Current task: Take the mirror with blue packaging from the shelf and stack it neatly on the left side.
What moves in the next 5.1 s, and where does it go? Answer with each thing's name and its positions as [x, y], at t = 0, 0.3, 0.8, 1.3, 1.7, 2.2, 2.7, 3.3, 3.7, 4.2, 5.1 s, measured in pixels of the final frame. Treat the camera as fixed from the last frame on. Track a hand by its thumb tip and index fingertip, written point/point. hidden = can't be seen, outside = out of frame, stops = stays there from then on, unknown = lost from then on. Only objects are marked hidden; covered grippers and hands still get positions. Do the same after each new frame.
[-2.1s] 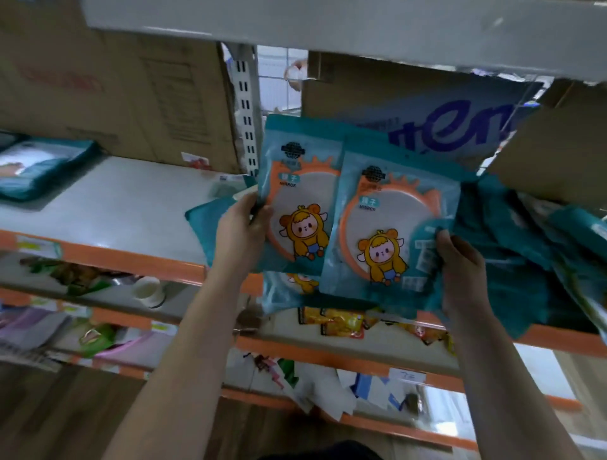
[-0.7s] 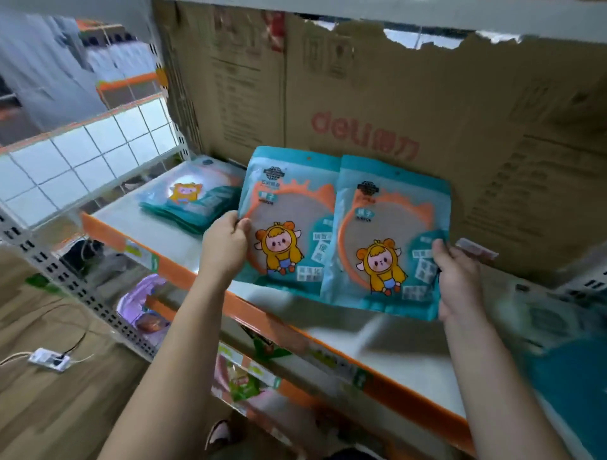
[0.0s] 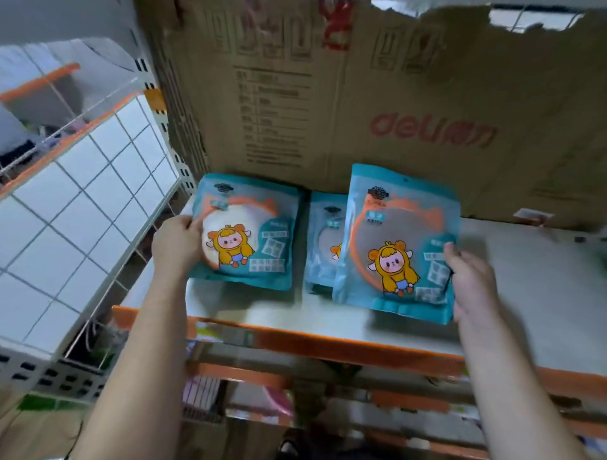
orange mirror in teal packet: [398, 244] [396, 250] [394, 253] [383, 236] [366, 236] [360, 238] [354, 234] stops
left hand: [197, 216]/[199, 228] [219, 224]/[200, 227] [224, 216]/[205, 220] [269, 240]/[264, 231] [275, 252]/[272, 241] [275, 252]/[273, 242] [303, 243]/[299, 236] [566, 299]/[550, 279] outside outside outside
right hand: [444, 241]/[437, 247] [441, 247]/[433, 252] [440, 249]/[430, 255] [422, 227]/[415, 235] [386, 239]/[391, 230] [387, 247]/[410, 239] [422, 254]/[429, 250] outside outside outside outside

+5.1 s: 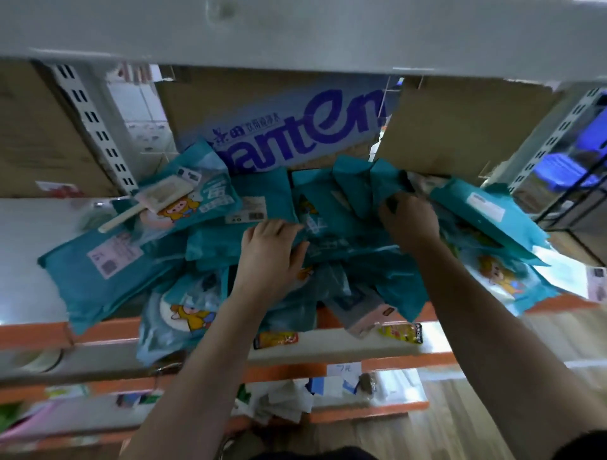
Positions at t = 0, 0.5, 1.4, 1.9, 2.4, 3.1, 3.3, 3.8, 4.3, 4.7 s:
orange mirror in teal packet: [389, 185] [372, 189] [362, 170] [352, 226] [363, 233] [373, 250] [373, 246] [354, 250] [321, 245] [266, 246]
gray mirror in teal packet: [315, 283] [315, 283] [315, 283] [315, 283] [315, 283] [277, 272] [263, 283] [243, 302] [172, 319] [90, 283]
left hand: [304, 239]/[299, 225] [274, 244]/[265, 229] [261, 231]/[254, 219] [259, 247]/[251, 235] [287, 295]/[268, 307] [283, 291]/[285, 311] [242, 300]/[250, 310] [222, 312]/[209, 309] [92, 324]/[107, 325] outside/[6, 303]
right hand: [380, 199]/[392, 211] [377, 198]/[386, 200] [419, 151]/[408, 172] [385, 219]/[381, 226] [406, 227]/[394, 234] [415, 239]/[404, 247] [414, 236]/[404, 243] [392, 230]/[389, 230] [357, 231]/[359, 240] [306, 228]/[301, 235]

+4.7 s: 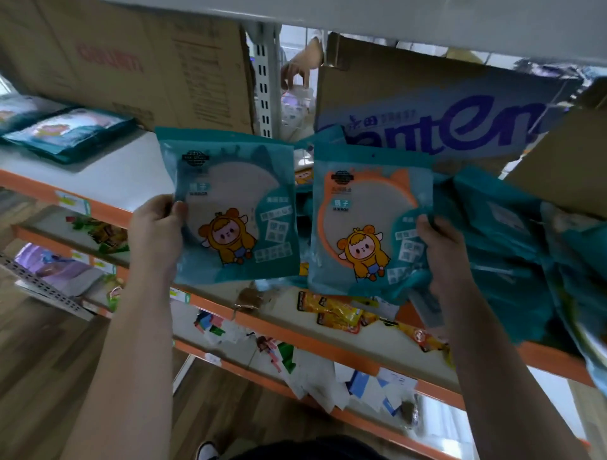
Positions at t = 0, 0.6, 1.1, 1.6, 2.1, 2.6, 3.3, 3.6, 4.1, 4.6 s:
orange mirror in teal packet: [372, 223] [291, 193] [235, 167] [202, 157] [171, 162] [164, 164] [163, 168] [162, 170] [159, 163] [160, 159]
gray mirror in teal packet: [232, 209] [92, 165] [54, 129] [32, 115] [1, 104] [6, 110] [20, 112] outside stops
left hand: [180, 203]/[190, 201] [55, 155]/[68, 154] [16, 120]/[30, 122] outside/[11, 109] outside outside [1, 99]/outside outside outside/[8, 109] outside/[5, 120]
right hand: [414, 218]/[408, 223] [262, 183]/[251, 186] [197, 142]/[186, 142] [148, 120]/[142, 120] [97, 117]/[94, 118] [86, 123]/[81, 121] [85, 127]/[81, 128] [83, 127]/[81, 129] [77, 118]/[74, 122] [71, 125]/[89, 123]

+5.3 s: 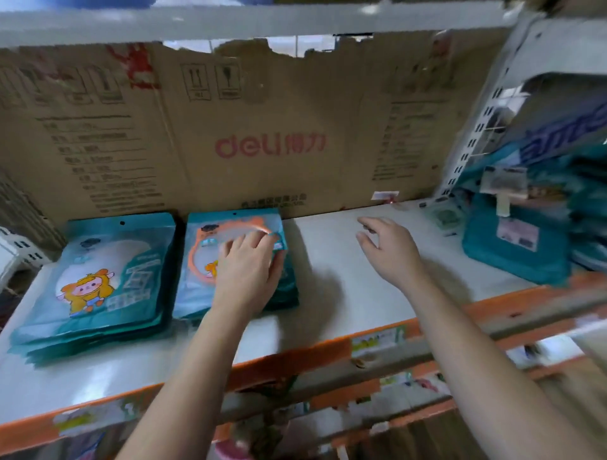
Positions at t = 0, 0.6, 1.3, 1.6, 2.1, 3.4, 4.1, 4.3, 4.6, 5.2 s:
yellow mirror in teal packet: hidden hidden hidden hidden [592, 168] [592, 168] [601, 175] outside outside [574, 204]
left hand: [276, 253]/[271, 242] [561, 256]/[543, 244] outside outside outside outside outside outside outside outside
right hand: [361, 231]/[360, 218] outside/[603, 223] outside outside outside outside outside outside outside outside

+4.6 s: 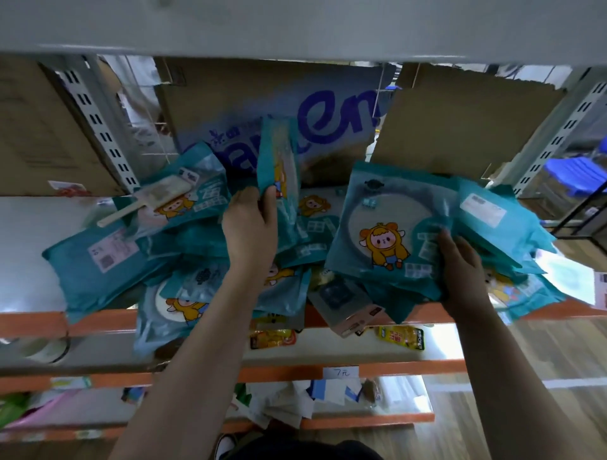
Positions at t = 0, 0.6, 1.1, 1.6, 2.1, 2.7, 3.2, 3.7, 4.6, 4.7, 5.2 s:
blue-gray mirror in teal packet: [394, 228] [343, 229] [341, 234] [302, 211] [133, 218] outside outside outside outside outside outside
yellow mirror in teal packet: [280, 180] [255, 225] [247, 228] [192, 206] outside outside outside outside outside outside outside
left hand: [270, 186]/[262, 211] [222, 207]/[211, 204] [213, 212]/[203, 230] [146, 222]/[149, 221] outside outside outside outside outside outside outside
right hand: [443, 231]/[427, 233] [384, 220]/[374, 226] [376, 227]/[370, 231] [341, 211]/[332, 215] [173, 220]/[160, 231] [12, 224]/outside outside outside outside outside outside

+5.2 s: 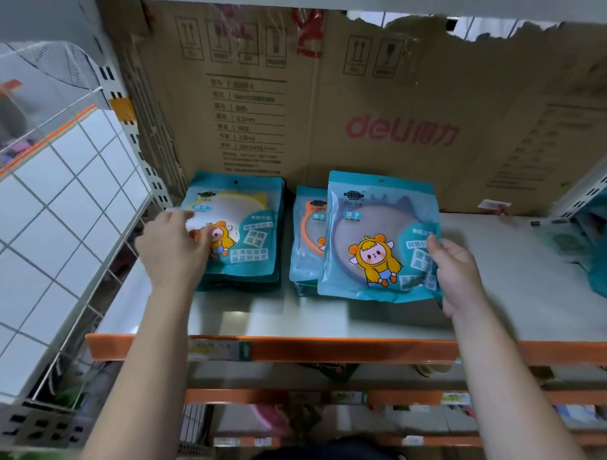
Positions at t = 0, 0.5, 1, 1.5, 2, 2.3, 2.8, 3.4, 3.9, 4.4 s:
blue-gray mirror in teal packet: [381, 237] [349, 228] [342, 230] [343, 232] [343, 232] [343, 232] hidden hidden hidden hidden
yellow mirror in teal packet: [232, 230] [220, 232] [220, 232] [220, 232] hidden hidden hidden hidden hidden hidden
left hand: [207, 224]/[186, 214] [258, 256]/[253, 245] [256, 257]/[252, 245] [335, 241]/[329, 232] [586, 286]/[569, 271] outside outside outside outside outside
right hand: [429, 234]/[415, 239] [373, 229]/[378, 224] [364, 231]/[383, 232] [435, 246]/[433, 252] outside outside outside outside outside outside

